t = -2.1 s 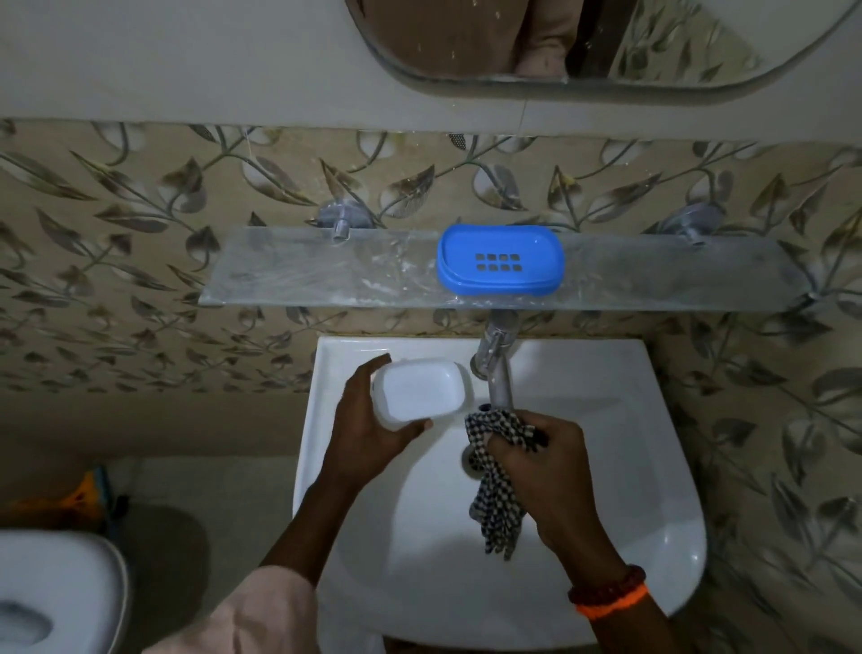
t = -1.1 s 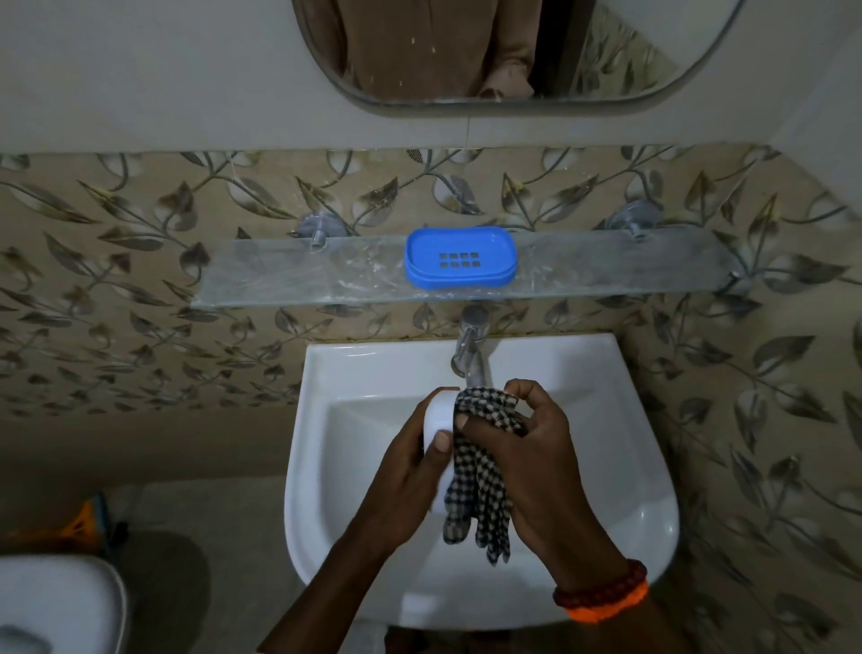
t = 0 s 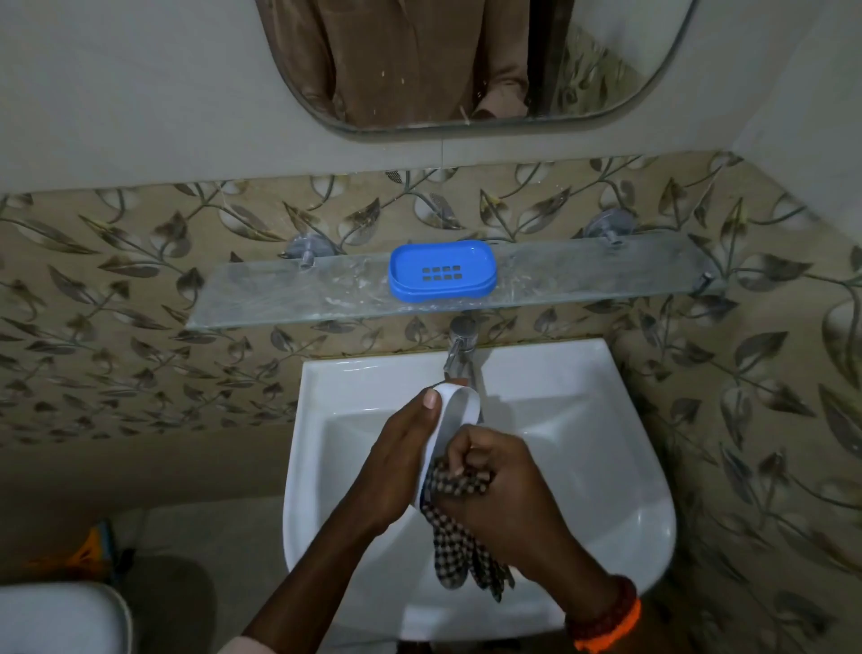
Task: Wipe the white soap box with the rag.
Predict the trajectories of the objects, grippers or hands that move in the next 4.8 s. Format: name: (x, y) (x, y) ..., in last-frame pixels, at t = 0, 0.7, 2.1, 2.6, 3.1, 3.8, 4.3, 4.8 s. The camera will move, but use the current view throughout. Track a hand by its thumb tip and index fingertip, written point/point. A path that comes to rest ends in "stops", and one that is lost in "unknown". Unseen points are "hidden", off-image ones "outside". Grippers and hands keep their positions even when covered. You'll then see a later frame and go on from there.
white soap box lid: (447, 438) (457, 458) (441, 489) (439, 491) (459, 486) (474, 457) (457, 444) (458, 447)
black and white checkered rag: (462, 526) (535, 427) (491, 450) (491, 454) (466, 411) (525, 434) (511, 434) (533, 420)
left hand: (434, 386)/(472, 384) (444, 400)/(471, 408) (432, 400)/(476, 450) (455, 409)/(468, 481) (486, 419)/(497, 436) (524, 490)/(460, 351) (489, 437)/(480, 402) (485, 452)/(475, 373)
right hand: (435, 492)/(454, 480) (488, 433)/(472, 439) (499, 447)/(467, 417) (497, 456)/(459, 422) (484, 423)/(466, 417) (499, 439)/(495, 401) (498, 429)/(494, 397) (519, 415)/(511, 383)

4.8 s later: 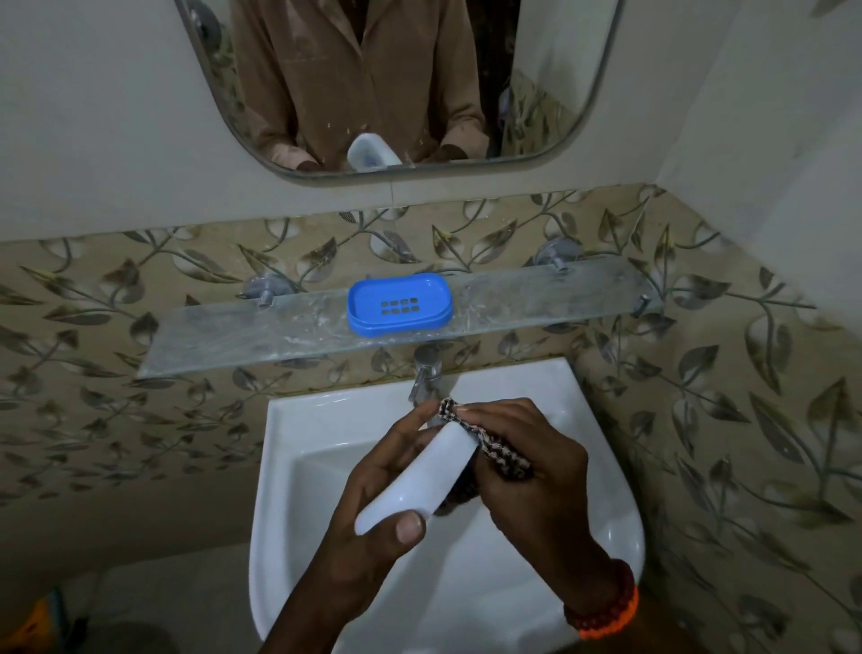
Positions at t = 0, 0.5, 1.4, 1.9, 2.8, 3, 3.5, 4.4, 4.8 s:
white soap box lid: (416, 481) (417, 492) (423, 474) (420, 475) (431, 500) (411, 482) (404, 488) hidden hidden
black and white checkered rag: (490, 448) (474, 464) (494, 485) (438, 479) (455, 474) (400, 502) (388, 504) (330, 427) (318, 410)
left hand: (439, 486)/(433, 405) (445, 505)/(440, 447) (448, 474)/(439, 451) (385, 407)/(439, 436) (390, 432)/(445, 456) (372, 419)/(430, 449) (367, 428)/(422, 456) unknown
right hand: (478, 443)/(467, 412) (476, 456)/(460, 427) (488, 440)/(488, 415) (438, 481)/(423, 442) (466, 488)/(438, 448) (429, 515)/(393, 496) (418, 521)/(382, 501) (355, 420)/(357, 398) (362, 406)/(354, 394)

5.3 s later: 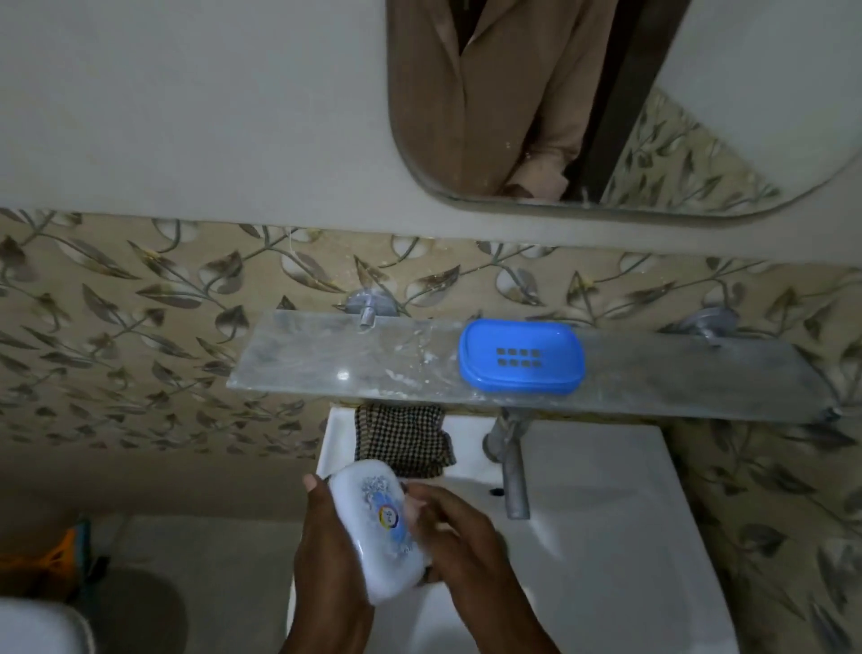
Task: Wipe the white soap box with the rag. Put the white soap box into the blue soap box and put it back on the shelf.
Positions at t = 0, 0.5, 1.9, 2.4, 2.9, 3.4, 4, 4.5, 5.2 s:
white soap box lid: (379, 529) (576, 478) (568, 346) (571, 371) (570, 382) (602, 469) (598, 483) (563, 353) (540, 339)
blue soap box base: (521, 356) (521, 356) (526, 379) (533, 403) (535, 420) (556, 491) (551, 496) (555, 392) (536, 374)
left hand: (318, 470)/(367, 478) (565, 525)/(497, 413) (518, 368)/(503, 308) (535, 388)/(497, 324) (539, 413)/(506, 337) (581, 443)/(553, 385) (580, 459)/(553, 391) (542, 383)/(529, 305) (521, 371)/(515, 313)
right hand: (395, 509)/(398, 495) (614, 540)/(612, 435) (613, 406)/(607, 338) (617, 442)/(614, 363) (611, 458)/(607, 375) (594, 522)/(604, 383) (596, 547)/(603, 391) (578, 412)/(582, 326) (555, 382)/(559, 316)

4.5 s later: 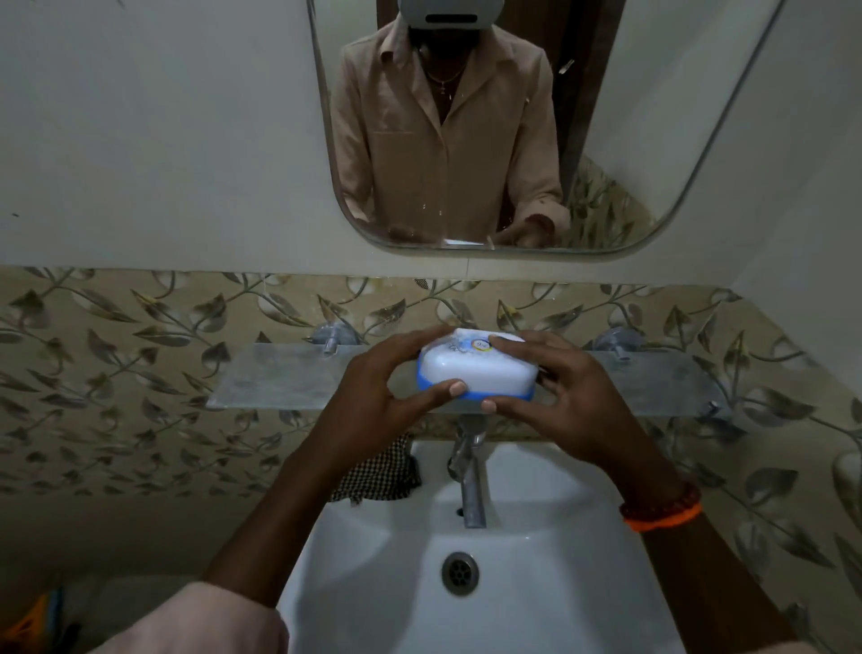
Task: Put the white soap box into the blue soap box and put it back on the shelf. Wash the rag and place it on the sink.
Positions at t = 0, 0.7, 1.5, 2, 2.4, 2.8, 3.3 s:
black and white checkered rag: (379, 473) (379, 473) (364, 459) (370, 461) (371, 496) (449, 590) (574, 518)
left hand: (459, 384)/(448, 324) (455, 383)/(449, 336) (350, 470)/(338, 471) (357, 455)/(338, 446) (360, 503)/(356, 496) (425, 597)/(430, 586) (553, 528)/(551, 497)
right hand: (488, 407)/(493, 340) (485, 392)/(485, 336) (393, 475)/(398, 459) (396, 451)/(401, 450) (400, 482)/(396, 483) (481, 564)/(481, 567) (595, 488)/(593, 483)

